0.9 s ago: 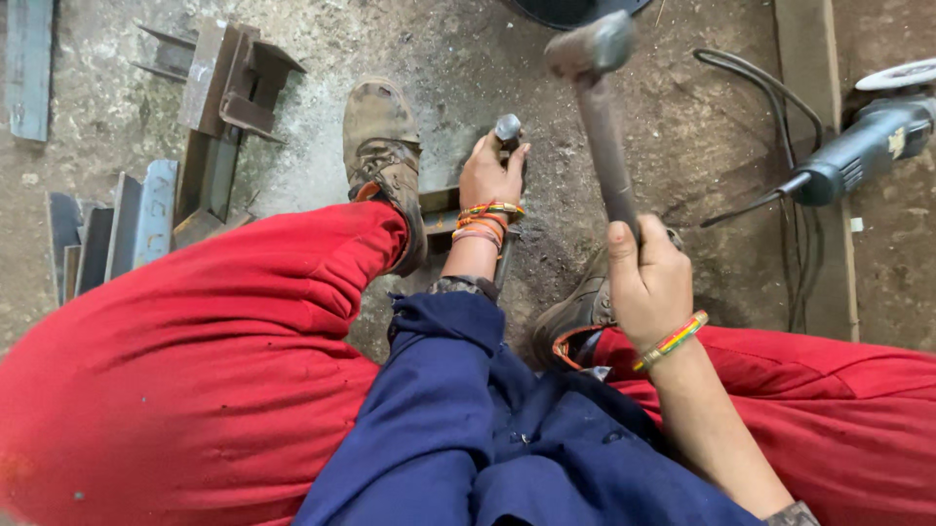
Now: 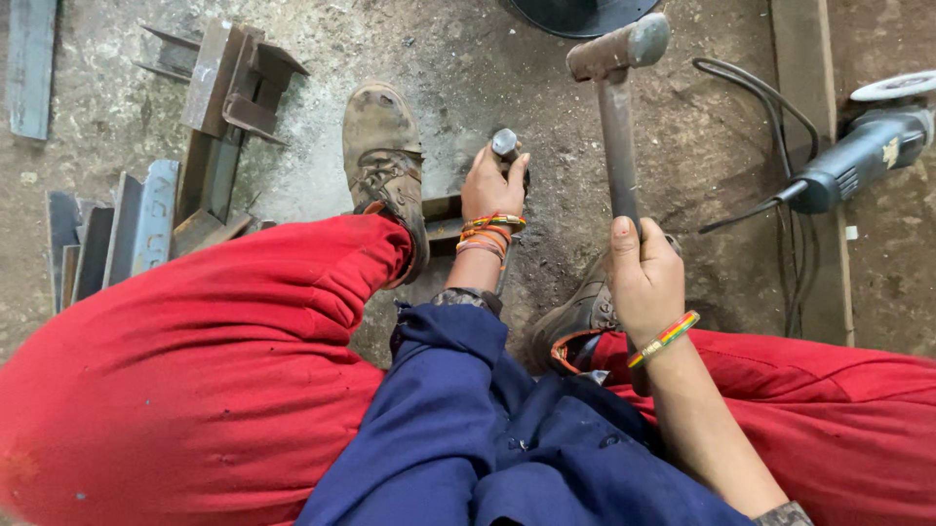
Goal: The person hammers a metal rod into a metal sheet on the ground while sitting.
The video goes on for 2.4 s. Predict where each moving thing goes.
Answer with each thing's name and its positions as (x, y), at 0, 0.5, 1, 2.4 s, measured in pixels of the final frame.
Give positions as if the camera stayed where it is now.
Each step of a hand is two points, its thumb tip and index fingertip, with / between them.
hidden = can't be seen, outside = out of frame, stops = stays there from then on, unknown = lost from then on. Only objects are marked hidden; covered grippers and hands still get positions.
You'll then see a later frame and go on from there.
metal-handled hammer: (619, 134) (612, 140) (633, 130) (607, 178)
short metal rod punch: (503, 150) (515, 149) (529, 149) (531, 178)
left hand: (524, 155)/(510, 146) (532, 156)/(513, 141) (542, 160)/(526, 145) (537, 164)/(523, 166)
right hand: (620, 221)/(615, 252) (615, 222)/(610, 244) (628, 223)/(621, 251) (589, 232)/(602, 234)

